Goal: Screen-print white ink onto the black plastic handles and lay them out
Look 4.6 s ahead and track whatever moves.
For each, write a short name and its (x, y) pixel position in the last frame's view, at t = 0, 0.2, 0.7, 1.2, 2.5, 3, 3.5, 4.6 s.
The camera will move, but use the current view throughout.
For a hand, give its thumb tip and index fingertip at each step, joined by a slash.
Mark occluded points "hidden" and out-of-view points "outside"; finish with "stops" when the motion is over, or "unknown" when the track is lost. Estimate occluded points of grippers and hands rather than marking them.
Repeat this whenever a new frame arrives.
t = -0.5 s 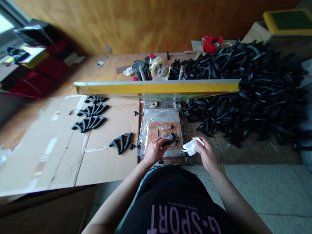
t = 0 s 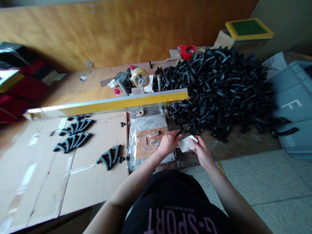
white wiping cloth: (187, 144) (180, 144) (156, 146) (146, 141) (134, 124) stops
left hand: (180, 136)/(180, 132) (177, 140)/(178, 141) (155, 142)/(157, 143) (146, 138)/(147, 137) (131, 116)/(132, 116) (132, 114)/(133, 115) stops
right hand: (190, 139)/(190, 138) (182, 138)/(181, 138) (158, 140)/(155, 135) (148, 136)/(146, 133) (130, 115)/(133, 115) stops

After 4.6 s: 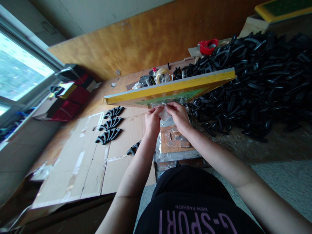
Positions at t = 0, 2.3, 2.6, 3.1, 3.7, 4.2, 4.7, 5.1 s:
yellow-edged printing screen: (168, 94) (168, 94) (168, 94) (168, 94) (170, 121) (174, 135) stops
small ink squeegee: hidden (165, 89) (165, 89) (165, 89) (165, 89) (168, 119) (172, 134) (168, 116)
black plastic handle: hidden hidden (234, 105) (202, 121) hidden hidden hidden hidden
left hand: (164, 105)/(164, 108) (145, 115)/(145, 115) (145, 132)/(144, 131) (137, 133)/(137, 133) (133, 118)/(143, 121) (157, 141)/(154, 136) (156, 141)/(155, 137) (151, 138)/(150, 133)
right hand: (164, 105)/(164, 107) (219, 124)/(215, 123) (233, 108)/(229, 106) (204, 122)/(198, 119) (190, 128)/(185, 127) (171, 123)/(170, 123) (178, 134)/(173, 136) (169, 120)/(163, 111)

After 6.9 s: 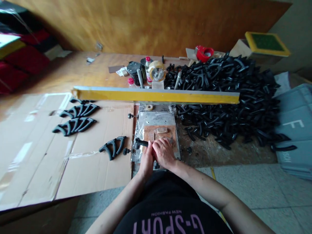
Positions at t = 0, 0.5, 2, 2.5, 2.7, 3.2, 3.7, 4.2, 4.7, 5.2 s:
yellow-edged printing screen: (157, 98) (157, 98) (157, 98) (165, 126) (161, 137) (159, 137) (158, 138) (164, 102) (161, 98) (161, 98)
small ink squeegee: (157, 85) (157, 85) (157, 85) (157, 85) (157, 85) (163, 141) (158, 119) (159, 86) stops
black plastic handle: (143, 143) (149, 141) (99, 151) (100, 154) stops
black plastic handle: hidden (208, 119) (172, 129) hidden hidden hidden hidden (162, 135) (100, 158) (100, 157)
left hand: (150, 142)/(157, 143) (155, 148)/(155, 150) (106, 143)/(106, 149) (110, 116)/(128, 119) (134, 140)/(134, 133) (137, 141)/(135, 135) (134, 139)/(133, 132) (110, 104)/(126, 104) (109, 154)/(113, 156) (106, 143)/(108, 149)
right hand: (151, 148)/(150, 149) (206, 120)/(207, 118) (175, 131)/(171, 126) (174, 131)/(170, 127) (172, 114)/(172, 106) (166, 140)/(163, 142) (158, 124)/(154, 114) (167, 132)/(171, 131) (189, 128)/(189, 127) (192, 130)/(189, 122)

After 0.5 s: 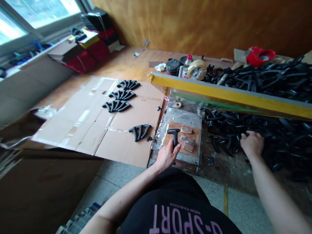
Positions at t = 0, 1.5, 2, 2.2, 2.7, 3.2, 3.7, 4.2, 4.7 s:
yellow-edged printing screen: (219, 98) (219, 98) (196, 126) (185, 136) (183, 135) (185, 136) (213, 102) (212, 96) (212, 96)
small ink squeegee: (197, 85) (197, 85) (197, 85) (197, 85) (189, 141) (188, 117) (198, 85) stops
black plastic handle: (175, 136) (130, 131) stops
black plastic handle: (245, 135) (198, 132) hidden hidden hidden hidden (184, 135) (128, 137) (129, 136)
left hand: (180, 144)/(178, 146) (137, 126)/(135, 131) (155, 103)/(166, 110) (162, 131)/(162, 125) (163, 133)/(161, 127) (162, 130)/(161, 124) (159, 93)/(168, 96) (138, 136)/(139, 139) (137, 126)/(137, 131)
right hand: (242, 134)/(244, 132) (202, 135)/(198, 128) (200, 135)/(197, 130) (204, 117)/(207, 109) (191, 140)/(187, 142) (188, 122)/(187, 112) (193, 133)/(197, 134) (218, 137)/(218, 135) (222, 140)/(219, 130)

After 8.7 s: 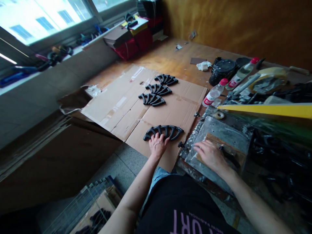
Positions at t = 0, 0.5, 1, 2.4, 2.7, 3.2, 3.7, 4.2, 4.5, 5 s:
black plastic handle: (166, 131) (165, 131) (165, 131) (157, 121) (154, 119) (148, 111) stops
black plastic handle: (172, 131) (172, 129) (172, 129) (161, 124) (159, 123) (153, 113) stops
black plastic handle: (178, 133) (179, 130) (179, 130) (178, 133) (178, 133) (178, 133) (178, 137) (183, 141) stops
black plastic handle: (160, 130) (160, 131) (160, 131) (152, 120) (150, 116) (144, 110) stops
black plastic handle: (154, 132) (154, 133) (153, 134) (146, 119) (145, 114) (139, 110) stops
black plastic handle: (148, 136) (147, 135) (146, 136) (140, 119) (139, 113) (133, 110) stops
left hand: (169, 139)/(165, 136) (165, 140)/(163, 133) (162, 142)/(161, 134) (154, 131)/(154, 125) (150, 126)/(150, 121) (147, 120)/(145, 113) (164, 140)/(166, 134) (167, 140)/(168, 136) (183, 132)/(181, 130) (269, 107)/(253, 121)
right hand: (195, 147)/(194, 147) (168, 135)/(169, 132) (169, 134)/(169, 132) (168, 137)/(167, 129) (169, 137)/(167, 130) (169, 139)/(166, 133) (177, 146)/(173, 140) (208, 159)/(204, 153) (269, 181)/(266, 179) (237, 162)/(231, 153)

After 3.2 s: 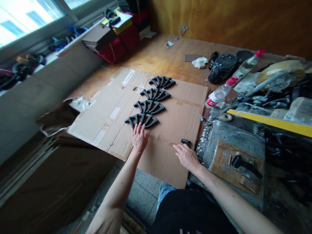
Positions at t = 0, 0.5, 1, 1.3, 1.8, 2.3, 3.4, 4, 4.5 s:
yellow-edged printing screen: (273, 124) (273, 124) (273, 124) (273, 124) (273, 124) (255, 117) (214, 148) (217, 151) (272, 127)
small ink squeegee: (298, 113) (298, 113) (298, 113) (298, 113) (298, 113) (298, 113) (277, 166) (304, 207) outside
black plastic handle: (186, 143) (188, 150) (191, 152) stops
black plastic handle: (246, 166) (246, 166) (246, 166) (246, 166) (243, 163) (238, 163) hidden hidden (249, 169)
left hand: (148, 132)/(145, 125) (171, 154)/(173, 147) (174, 153)/(174, 147) (195, 148)/(191, 143) outside outside/(310, 152) (224, 167)/(212, 151) (225, 167)/(211, 151) outside/(299, 132)
right hand: (177, 153)/(173, 146) (190, 163)/(184, 157) (230, 176)/(224, 169) (294, 187)/(289, 184) (261, 174)/(251, 163) (232, 172)/(234, 155) (255, 160)/(251, 158) (256, 180)/(250, 177) (288, 163)/(286, 165)

